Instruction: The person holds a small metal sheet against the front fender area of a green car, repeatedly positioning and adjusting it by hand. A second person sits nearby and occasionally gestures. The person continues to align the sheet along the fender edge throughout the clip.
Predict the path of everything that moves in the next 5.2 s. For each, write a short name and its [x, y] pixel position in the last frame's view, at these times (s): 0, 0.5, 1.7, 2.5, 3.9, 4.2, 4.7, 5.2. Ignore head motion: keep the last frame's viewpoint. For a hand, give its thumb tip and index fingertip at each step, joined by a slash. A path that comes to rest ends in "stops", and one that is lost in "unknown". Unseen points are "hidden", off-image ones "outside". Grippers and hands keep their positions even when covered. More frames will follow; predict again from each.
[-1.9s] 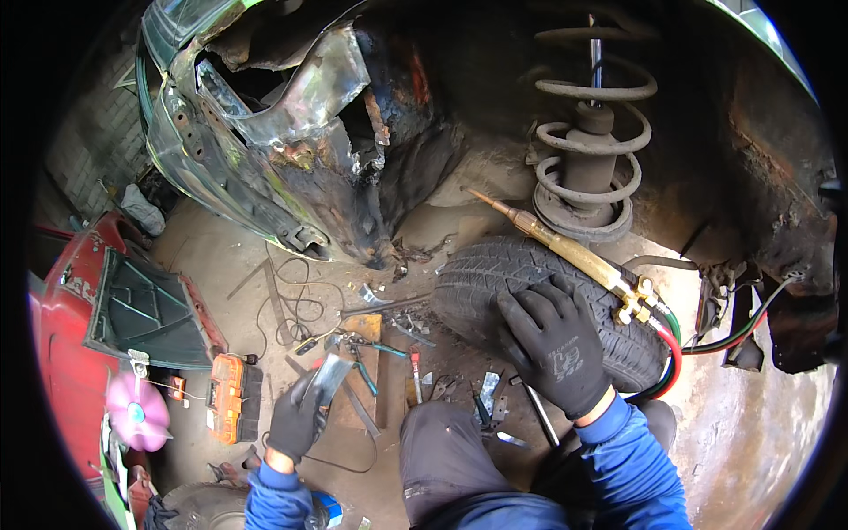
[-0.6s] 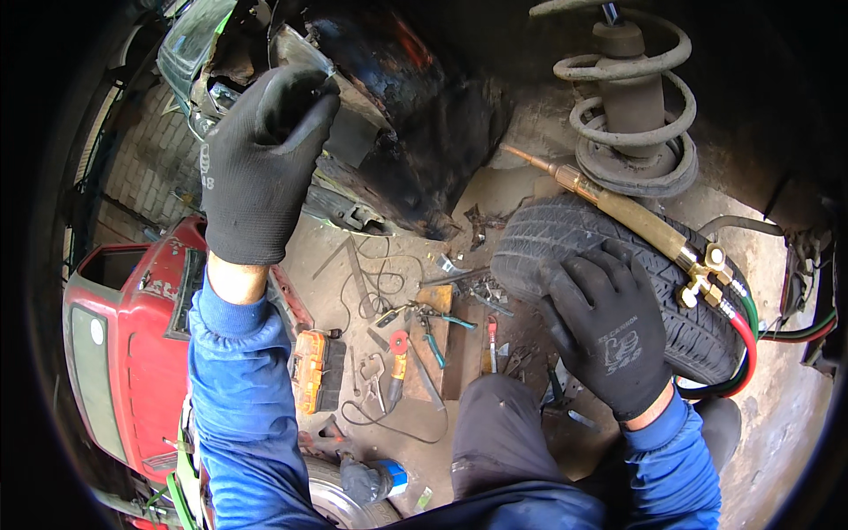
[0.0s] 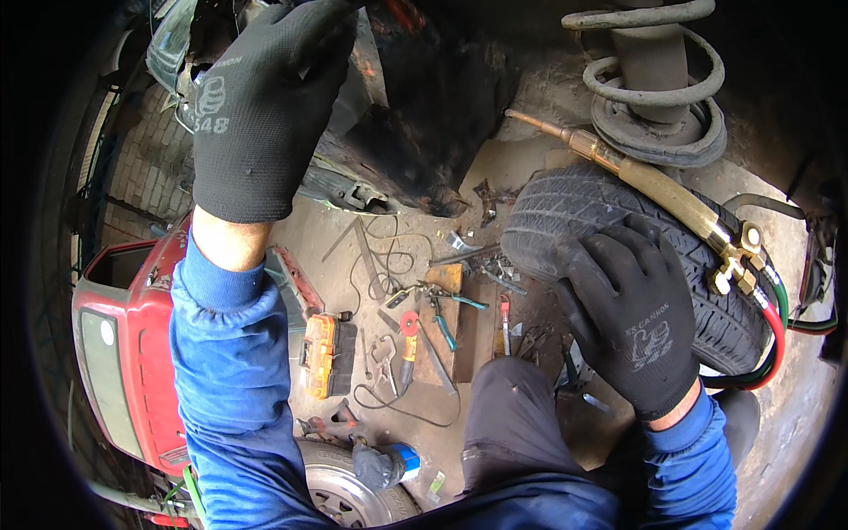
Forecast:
small metal sheet: [360, 60] [354, 56] [337, 70] [345, 72] [333, 74] stops
left hand: [340, 42]/[350, 12] [343, 46]/[351, 11] [328, 106]/[314, 101] [334, 107]/[324, 109] [325, 104]/[310, 112] [324, 104]/[309, 109] [319, 102]/[302, 108] [324, 103]/[309, 108]
right hand: [577, 295]/[570, 252] [553, 257]/[557, 193] [367, 55]/[385, 45] [403, 90]/[418, 76] [412, 61]/[425, 53] [415, 58]/[425, 55] [418, 65]/[429, 63] [415, 66]/[423, 66]

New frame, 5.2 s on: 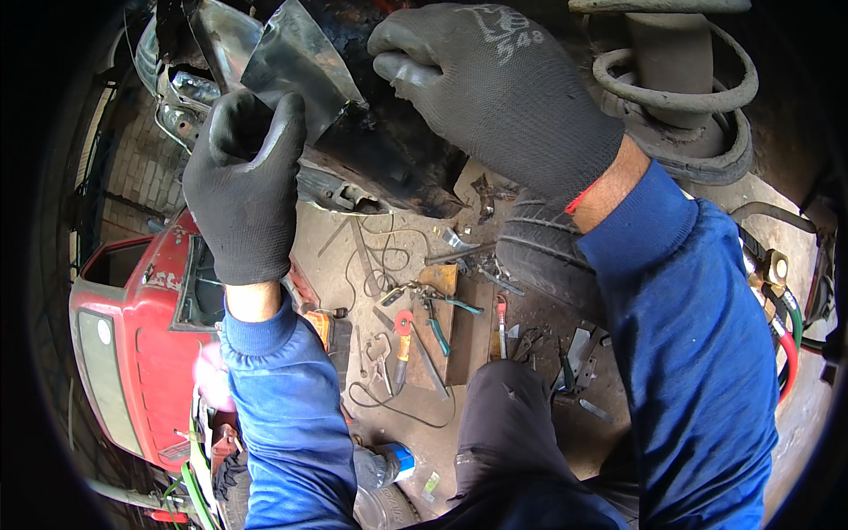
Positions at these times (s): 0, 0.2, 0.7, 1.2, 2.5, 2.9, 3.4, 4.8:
small metal sheet: [302, 70] [304, 74] [304, 73] [310, 72] [285, 90] [290, 90] [304, 69] [323, 66]
left hand: [295, 103]/[280, 109] [293, 104]/[278, 110] [293, 103]/[278, 113] [306, 116]/[287, 114] [282, 130]/[276, 135] [291, 137]/[280, 131] [302, 118]/[290, 124] [311, 118]/[295, 121]
right hand: [391, 57]/[402, 57] [396, 60]/[407, 60] [403, 65]/[410, 60] [413, 64]/[410, 41] [426, 81]/[423, 64] [430, 76]/[428, 60] stops

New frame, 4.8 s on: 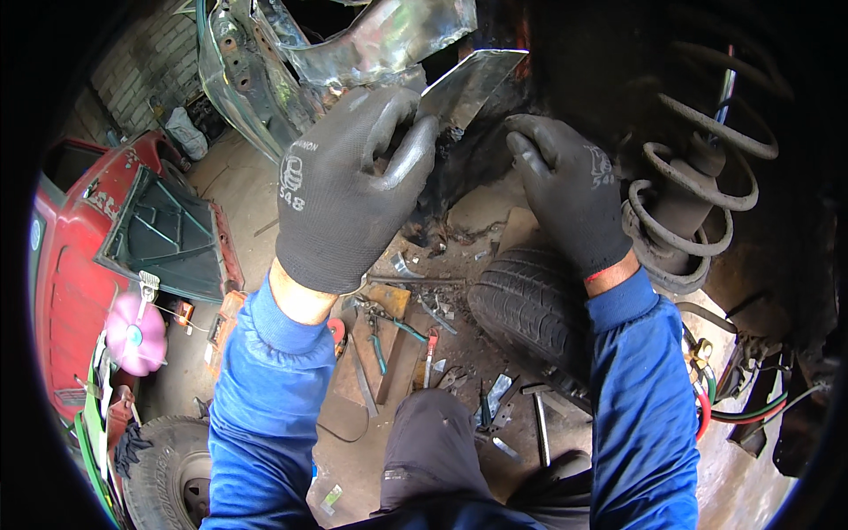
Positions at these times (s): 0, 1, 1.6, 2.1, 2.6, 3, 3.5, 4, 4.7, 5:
small metal sheet: [466, 90] [432, 73] [429, 71] [436, 71] [315, 155] [335, 347] [350, 348] [353, 351] [359, 210] [438, 107]
teal-handled tin snips: [380, 326] [380, 326] [380, 326] [380, 326] [380, 326] [380, 326] [380, 326] [403, 344] [462, 387] [468, 394]
left hand: [428, 126]/[407, 118] [400, 110]/[385, 99] [401, 108]/[383, 92] [410, 107]/[392, 103] [300, 184]/[301, 177] [334, 356]/[335, 361] [353, 354]/[352, 354] [353, 357]/[354, 352] [347, 231]/[353, 227] [426, 125]/[402, 144]
right hand: [514, 141]/[515, 124] [499, 146]/[504, 136] [498, 143]/[502, 136] [492, 146]/[498, 131] [496, 154]/[495, 128] [440, 218]/[441, 195] [387, 364]/[403, 313] [399, 366]/[408, 338] [474, 430]/[472, 387] [473, 427]/[483, 383]

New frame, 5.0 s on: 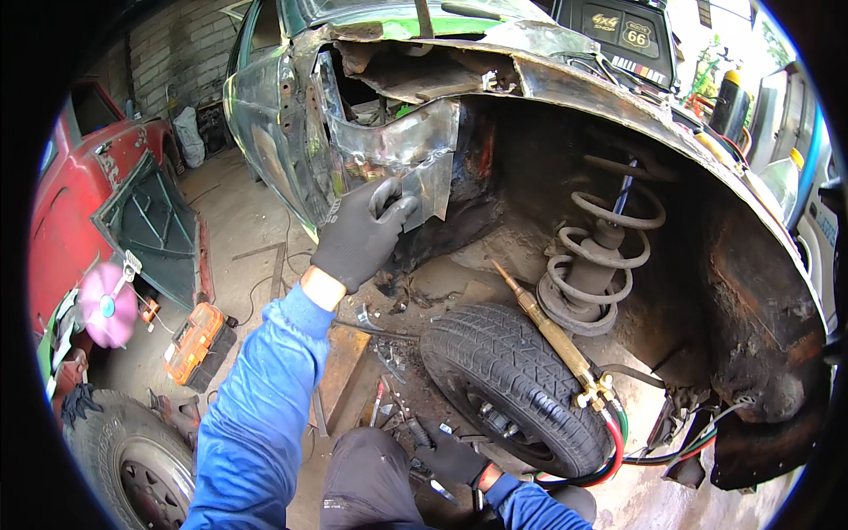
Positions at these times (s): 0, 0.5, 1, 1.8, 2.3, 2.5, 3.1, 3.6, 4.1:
small metal sheet: [424, 189] [434, 182] [417, 176] [423, 168] [425, 168] [420, 168] [369, 311] [374, 323] [382, 333]
teal-handled tin snips: [412, 424] [422, 433] [405, 410] [401, 411] [401, 410] [401, 408] [430, 388] stops
left hand: [414, 201]/[395, 210] [409, 192]/[398, 189] [406, 187]/[392, 190] [407, 177]/[397, 168] [409, 179]/[402, 172] [401, 180]/[388, 181] [374, 329]/[376, 318] [377, 338]/[380, 328] [380, 348]/[388, 337]
right hand: [414, 453]/[426, 419] [424, 443]/[423, 416] [401, 451]/[412, 408] [405, 445]/[412, 412] [409, 445]/[412, 412] [409, 447]/[412, 411] [420, 441]/[429, 408] [427, 438]/[436, 400] [429, 439]/[436, 399]

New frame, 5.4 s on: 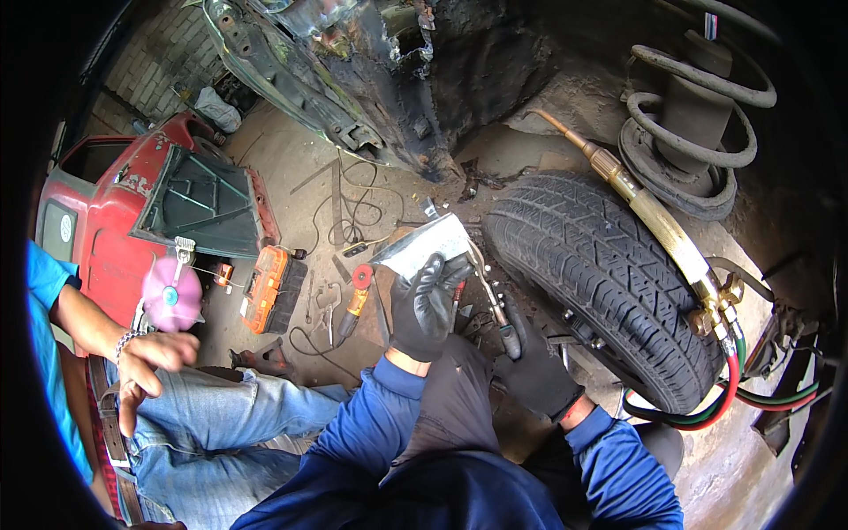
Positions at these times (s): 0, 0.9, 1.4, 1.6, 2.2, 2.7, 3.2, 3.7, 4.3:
small metal sheet: [424, 248] [424, 252] [433, 262] [434, 267] [439, 264] [437, 270] [463, 282] [444, 281] [447, 281]
teal-handled tin snips: [496, 302] [494, 305] [501, 309] [506, 313] [512, 308] [509, 315] [518, 317] [510, 317] [508, 319]
left hand: [428, 264]/[436, 255] [433, 271]/[438, 253] [419, 258]/[437, 246] [428, 265]/[443, 249] [435, 261]/[450, 245] [436, 266]/[451, 250] [460, 277]/[471, 265] [443, 278]/[459, 263] [439, 275]/[458, 263]
right hand: [499, 359]/[511, 301] [503, 358]/[508, 316] [512, 355]/[511, 314] [517, 361]/[517, 320] [511, 367]/[520, 323] [513, 365]/[518, 328] [515, 371]/[516, 346] [507, 370]/[514, 332] [511, 365]/[513, 337]

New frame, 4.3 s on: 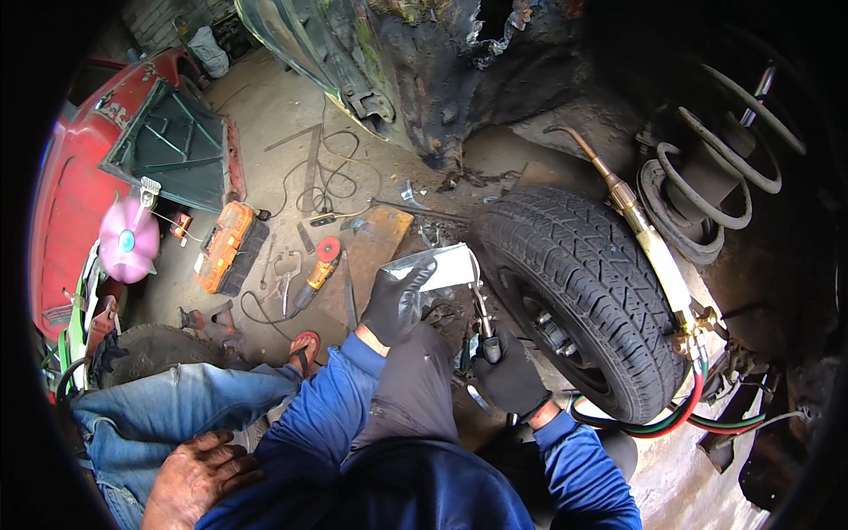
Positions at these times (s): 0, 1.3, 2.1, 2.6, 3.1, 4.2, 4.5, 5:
small metal sheet: [433, 269] [435, 279] [452, 318] [470, 296] [461, 310] [470, 320] [477, 310] [479, 317]
teal-handled tin snips: [482, 315] [495, 299] [477, 355] [477, 355] [477, 355] hidden hidden hidden
left hand: [429, 262]/[446, 253] [433, 277]/[446, 267] [429, 300]/[458, 310] [445, 308]/[462, 307] [449, 313]/[458, 302] [477, 329]/[476, 317] [482, 325]/[479, 312] [480, 323]/[488, 312]
right hand: [480, 360]/[484, 333] [489, 342]/[498, 333] [486, 335]/[490, 303] [503, 329]/[491, 327] [500, 338]/[495, 332] [480, 352]/[493, 354] [486, 348]/[502, 350] [485, 342]/[493, 338]

